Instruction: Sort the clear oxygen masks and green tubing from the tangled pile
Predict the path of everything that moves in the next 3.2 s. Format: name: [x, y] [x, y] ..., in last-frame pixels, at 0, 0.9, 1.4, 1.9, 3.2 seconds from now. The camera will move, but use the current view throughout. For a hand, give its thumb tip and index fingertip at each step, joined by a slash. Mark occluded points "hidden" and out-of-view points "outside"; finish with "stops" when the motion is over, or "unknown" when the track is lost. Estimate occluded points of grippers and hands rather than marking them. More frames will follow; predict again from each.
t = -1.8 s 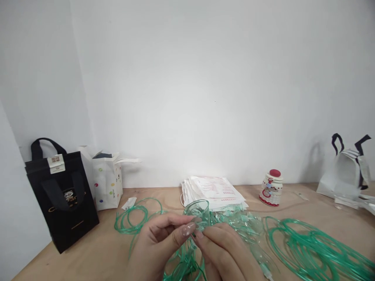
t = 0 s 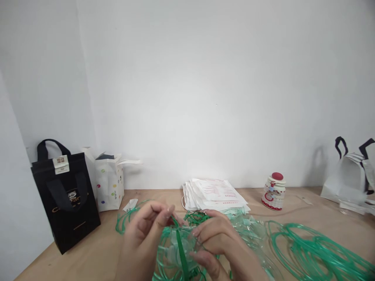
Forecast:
clear oxygen mask with green strap and tubing: [179, 248] [170, 218] [153, 216] [118, 221] [174, 247]
left hand: [172, 207]/[172, 217] [172, 209]/[165, 206] [151, 204]/[149, 215] [105, 200]/[117, 209] [181, 210]/[175, 219]
right hand: [198, 247]/[199, 258] [190, 233]/[185, 237] [229, 184]/[224, 179] [237, 186]/[240, 181] [229, 203]/[202, 189]

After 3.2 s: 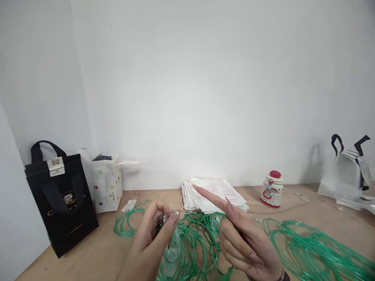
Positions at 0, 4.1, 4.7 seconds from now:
clear oxygen mask with green strap and tubing: [172, 248] [180, 265] [174, 260]
left hand: [179, 211]/[173, 220] [181, 216]/[182, 202] [185, 219]/[188, 217]
right hand: [227, 203]/[200, 189] outside/[194, 279] [187, 247]/[200, 270]

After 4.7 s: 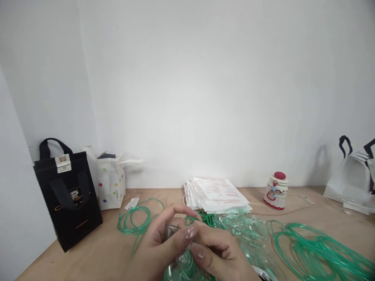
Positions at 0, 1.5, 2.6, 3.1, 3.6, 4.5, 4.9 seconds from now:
clear oxygen mask with green strap and tubing: [182, 258] [204, 216] [190, 213] [198, 204] [233, 178] [219, 216] [254, 187]
left hand: [192, 218]/[194, 216] [168, 202]/[170, 191] [166, 202]/[167, 205] [178, 220]/[177, 225] [158, 201]/[161, 212] [199, 241]/[193, 210] [160, 200]/[159, 203]
right hand: [194, 246]/[207, 268] [215, 206]/[220, 215] [214, 196]/[217, 203] [217, 203]/[218, 224] [279, 179]/[278, 204] [215, 192]/[212, 209] [313, 181]/[313, 199]

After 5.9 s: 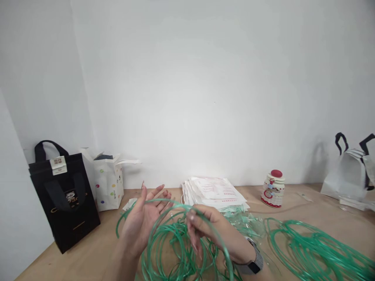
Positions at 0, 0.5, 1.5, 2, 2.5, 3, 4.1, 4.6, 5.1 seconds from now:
clear oxygen mask with green strap and tubing: [179, 215] [201, 191] [162, 211] [181, 203] [197, 202] [185, 203] [146, 226] [157, 214] [180, 222]
left hand: [148, 186]/[161, 185] [178, 209]/[179, 221] [127, 189]/[133, 193] [153, 204]/[148, 196] [180, 202]/[174, 189] [202, 227]/[198, 246] [154, 196]/[161, 196] [150, 244]/outside unknown
right hand: [188, 214]/[190, 230] [218, 181]/[211, 186] [185, 221]/[186, 227] [209, 188]/[208, 196] [223, 188]/[220, 200] [220, 188]/[220, 192] [176, 270]/outside [186, 230]/[179, 215] [203, 188]/[189, 194]

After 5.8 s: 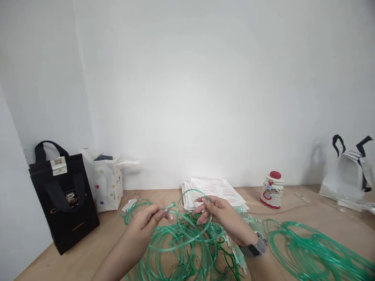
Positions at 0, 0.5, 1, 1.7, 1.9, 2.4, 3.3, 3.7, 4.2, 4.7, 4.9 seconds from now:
clear oxygen mask with green strap and tubing: [185, 222] [189, 231] [194, 231] [119, 190] [76, 195] [148, 239] [192, 242] [197, 230] [194, 234] [192, 231] [183, 224]
left hand: [169, 209]/[170, 222] [173, 205]/[176, 215] [178, 207]/[183, 208] [99, 190]/[96, 205] [60, 198]/[55, 213] [130, 212]/[126, 228] [168, 232]/[164, 257] [177, 227]/[190, 228] [177, 205]/[182, 209] [179, 206]/[174, 221] [162, 194]/[159, 210]
right hand: [201, 198]/[196, 201] [199, 204]/[188, 204] [200, 210]/[204, 230] [198, 219]/[196, 222] [224, 192]/[227, 194] [229, 189]/[218, 176] [221, 196]/[211, 191] [218, 197]/[209, 188] [205, 214]/[199, 213] [206, 195]/[204, 208] [210, 188]/[195, 199]

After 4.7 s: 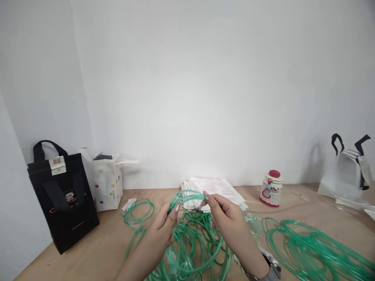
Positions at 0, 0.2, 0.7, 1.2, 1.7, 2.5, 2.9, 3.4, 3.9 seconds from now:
clear oxygen mask with green strap and tubing: [192, 230] [183, 223] [158, 205] [153, 211] [165, 207] [163, 214] [162, 217] [170, 238] [174, 226]
clear and white plastic pouch: [218, 188] [218, 188] [218, 188] [218, 188] [218, 188] [218, 188] [211, 186] [196, 178] [176, 192]
left hand: [178, 205]/[174, 220] [162, 193]/[159, 209] [140, 198]/[136, 203] [140, 196]/[135, 201] [141, 187]/[141, 204] [152, 188]/[147, 203] [157, 193]/[152, 201] [164, 200]/[159, 184] [157, 189]/[152, 203]
right hand: [206, 194]/[204, 207] [210, 186]/[195, 198] [182, 270]/[164, 247] [197, 202]/[193, 209] [209, 186]/[197, 185] [206, 204]/[202, 199] [212, 190]/[211, 182] [241, 188]/[231, 179] [223, 194]/[217, 181]

